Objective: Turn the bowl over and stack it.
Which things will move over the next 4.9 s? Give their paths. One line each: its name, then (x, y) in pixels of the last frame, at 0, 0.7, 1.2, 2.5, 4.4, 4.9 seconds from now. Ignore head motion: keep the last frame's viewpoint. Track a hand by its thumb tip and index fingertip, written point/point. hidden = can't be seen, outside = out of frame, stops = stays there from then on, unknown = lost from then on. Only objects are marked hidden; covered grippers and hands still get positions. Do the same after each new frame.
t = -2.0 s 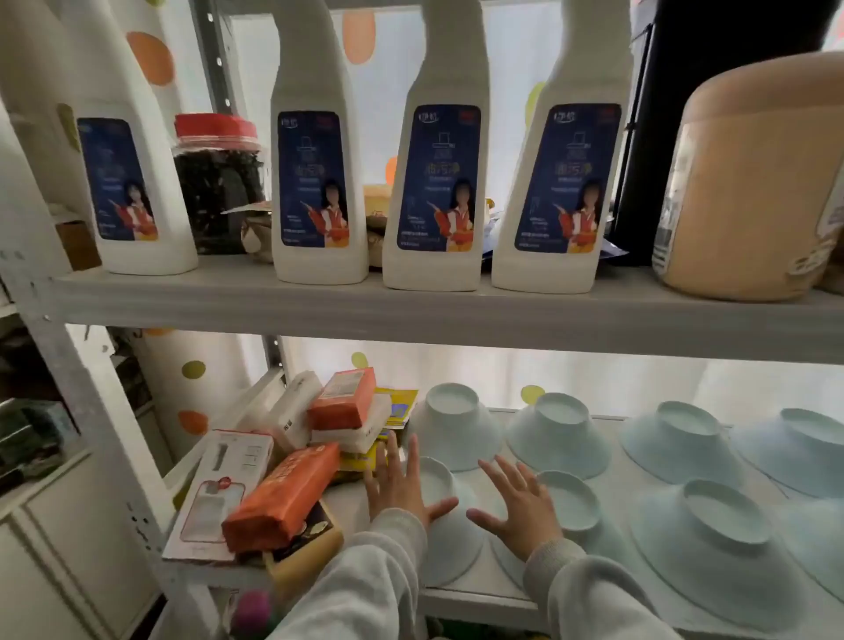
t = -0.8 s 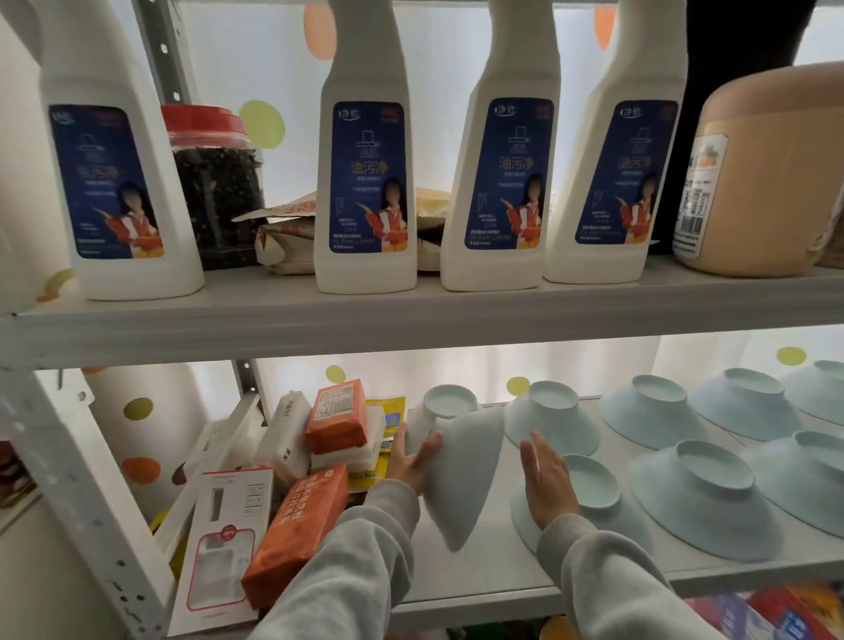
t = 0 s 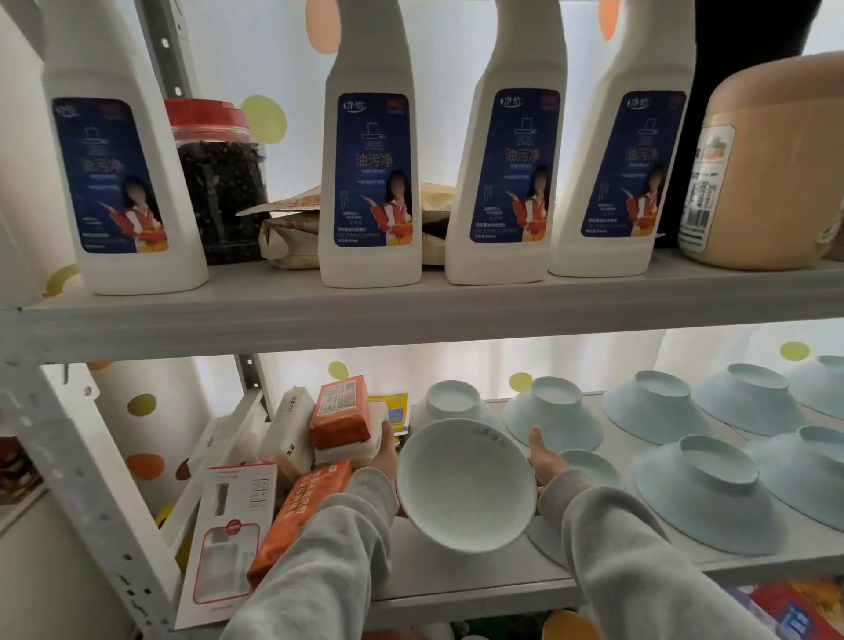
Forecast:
pale blue ceramic bowl: (467, 484) (471, 549) stops
pale blue ceramic bowl: (580, 486) (580, 486) (580, 486) (665, 437) hidden (459, 487)
left hand: (391, 411)/(419, 460) (417, 406)/(398, 425) (582, 436)/(524, 404) (687, 409)/(600, 388) unknown
right hand: (534, 416)/(526, 461) (564, 407)/(555, 434) (650, 442)/(648, 457) (674, 393)/(634, 436) unknown

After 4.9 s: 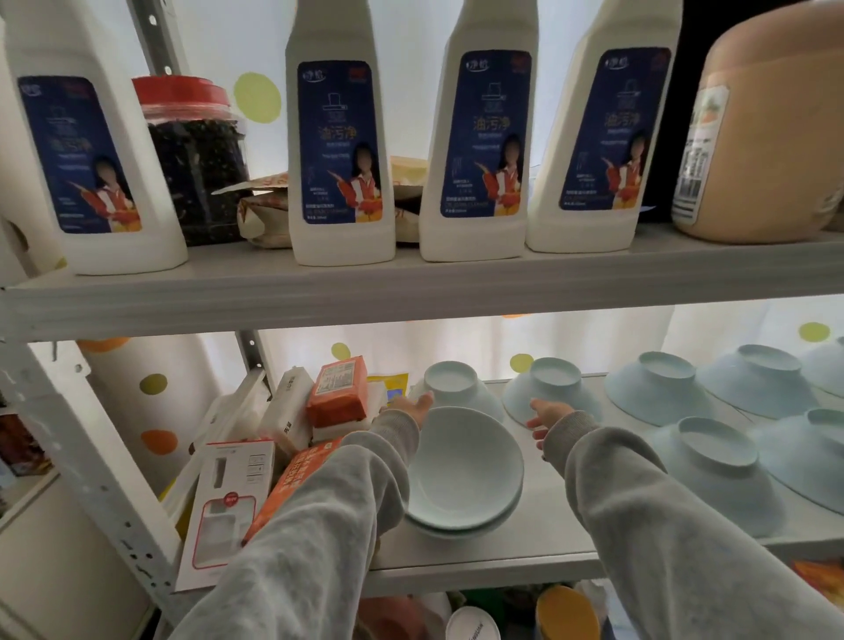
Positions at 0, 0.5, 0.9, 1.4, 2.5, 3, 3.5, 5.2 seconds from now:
pale blue ceramic bowl: (715, 472) (715, 472) (715, 472) (715, 472) hidden hidden (737, 448) (737, 448)
pale blue ceramic bowl: (551, 391) (551, 391) (551, 391) (551, 391) (551, 391) (551, 391) (561, 391) (715, 354)
left hand: (428, 390)/(410, 408) (548, 378)/(524, 389) (683, 416)/(628, 399) (771, 469)/(678, 419) unknown
right hand: (527, 401)/(527, 415) (652, 400)/(656, 407) (770, 408)/(768, 413) (777, 445)/(768, 470) unknown

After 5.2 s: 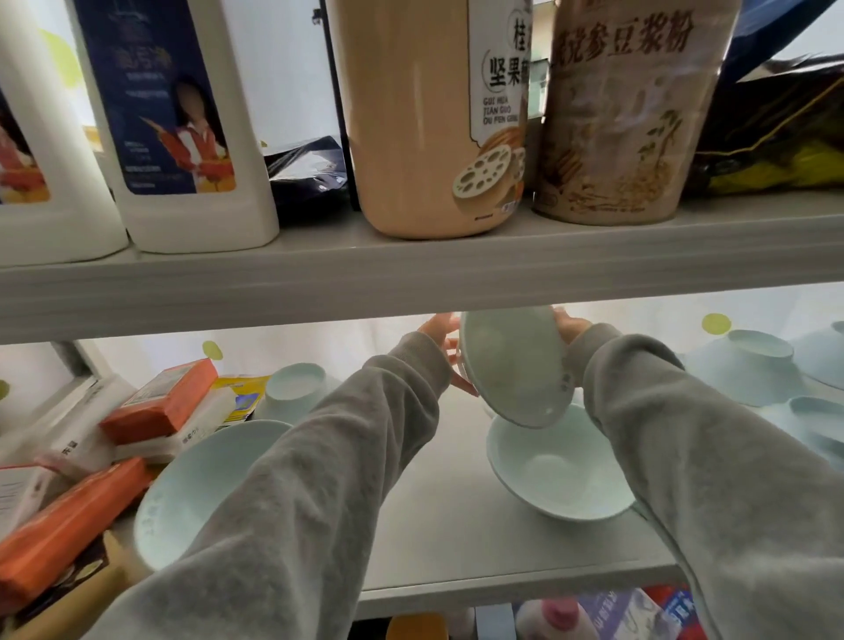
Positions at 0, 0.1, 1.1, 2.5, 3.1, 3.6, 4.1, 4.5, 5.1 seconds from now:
pale blue ceramic bowl: (516, 363) (516, 369) (523, 446) stops
pale blue ceramic bowl: (298, 393) (298, 393) (298, 393) (324, 402) (409, 440) (422, 406) (470, 374) (567, 411) (565, 433)

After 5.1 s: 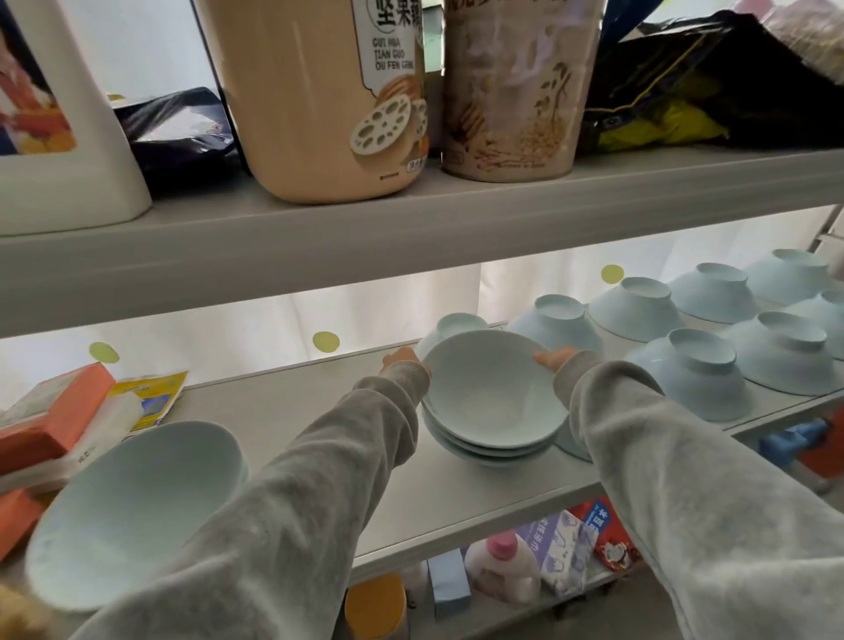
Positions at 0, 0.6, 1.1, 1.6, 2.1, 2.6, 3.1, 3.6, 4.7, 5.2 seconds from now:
pale blue ceramic bowl: (488, 459) (448, 469) (372, 479) stops
pale blue ceramic bowl: (488, 449) (445, 460) (367, 472) stops
pale blue ceramic bowl: (492, 388) (448, 399) (369, 407) (340, 410) stops
pale blue ceramic bowl: (572, 441) (572, 441) (572, 441) (572, 441) (662, 403) (648, 385) (579, 385) (554, 405) stops
pale blue ceramic bowl: (455, 330) (455, 330) (455, 330) (455, 330) (455, 330) (455, 330) (455, 330) (455, 330) (487, 330) (516, 304)
left hand: (427, 375)/(415, 369) (385, 342)/(387, 404) (326, 339)/(298, 367) (485, 300)/(459, 292) (634, 393)/(570, 355) (627, 366)/(563, 334) (558, 387)/(555, 400) (482, 365)/(465, 367) (480, 323)/(477, 319) (515, 290)/(508, 282)
right hand: (532, 355)/(545, 365) (475, 353)/(509, 377) (401, 355)/(422, 386) (580, 316)/(579, 327) (630, 364)/(625, 375) (624, 327)/(611, 356) (572, 331)/(571, 367) (547, 323)/(552, 349) (529, 318)/(531, 333) (533, 314)/(535, 265)

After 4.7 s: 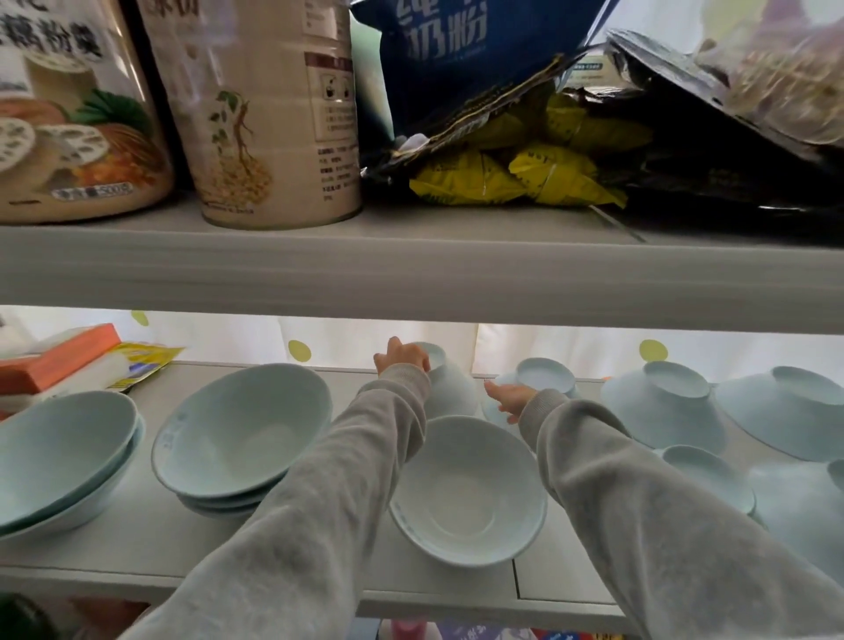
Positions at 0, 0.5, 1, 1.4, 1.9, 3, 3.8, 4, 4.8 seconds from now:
pale blue ceramic bowl: (468, 491) (468, 491) (468, 491) (468, 491) (461, 561) (420, 543) (420, 543) (420, 543) hidden
pale blue ceramic bowl: (439, 381) (464, 361) (484, 373) (466, 464) (468, 482) (417, 468) stops
pale blue ceramic bowl: (705, 482) (705, 482) (705, 482) (705, 482) (705, 482) (723, 531) (707, 459) (668, 489) (621, 520)
left hand: (421, 371)/(425, 366) (450, 346)/(448, 334) (435, 297)/(449, 326) (438, 362)/(412, 407) (439, 400)/(406, 406) (736, 507)/(673, 426) (682, 425)/(658, 455) (612, 447)/(603, 469) (561, 415)/(537, 370)
right hand: (480, 380)/(492, 397) (474, 378)/(505, 321) (503, 317)/(521, 327) (474, 421)/(506, 413) (491, 436)/(534, 463) (740, 436)/(747, 463) (708, 406)/(692, 426) (681, 442)/(683, 459) (626, 394)/(626, 422)

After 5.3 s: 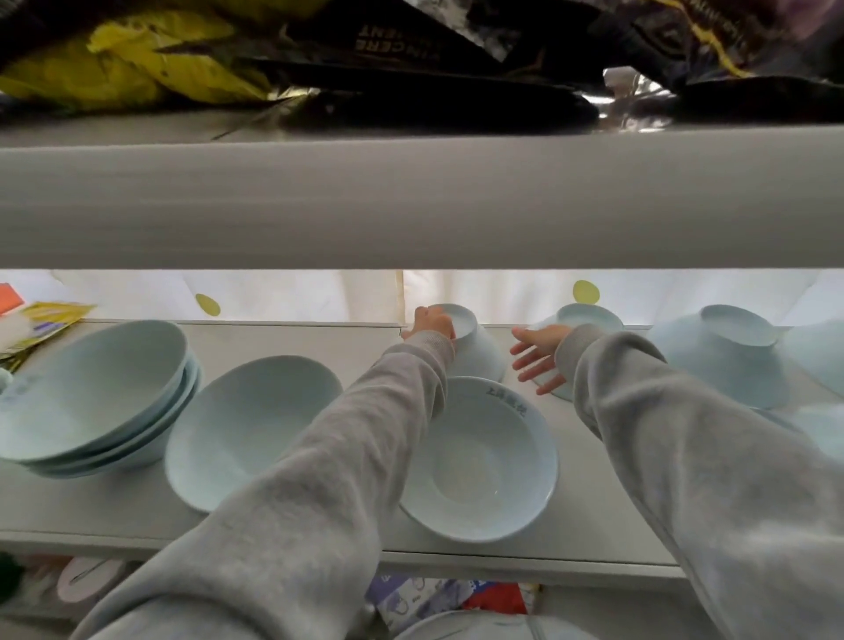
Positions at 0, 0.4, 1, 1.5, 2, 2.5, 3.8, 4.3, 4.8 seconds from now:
pale blue ceramic bowl: (458, 342) (478, 327) (475, 316) (482, 340) (465, 403) (460, 432) (425, 428) stops
pale blue ceramic bowl: (686, 483) (686, 483) (686, 483) (686, 483) (686, 483) (686, 483) (783, 494) (768, 452) (689, 444)
left hand: (451, 348)/(444, 332) (453, 304)/(450, 301) (400, 253)/(426, 286) (399, 283)/(423, 324) (411, 336)/(403, 366) (410, 384)/(389, 389) (824, 493)/(751, 395) (803, 409)/(736, 397) (636, 431)/(631, 439)
right hand: (511, 333)/(511, 358) (504, 297)/(504, 308) (518, 342)/(492, 316) (559, 373)/(530, 369) (532, 446)/(515, 450) (560, 452)/(516, 474) outside/(795, 426) (820, 422)/(790, 404) (717, 413)/(726, 413)

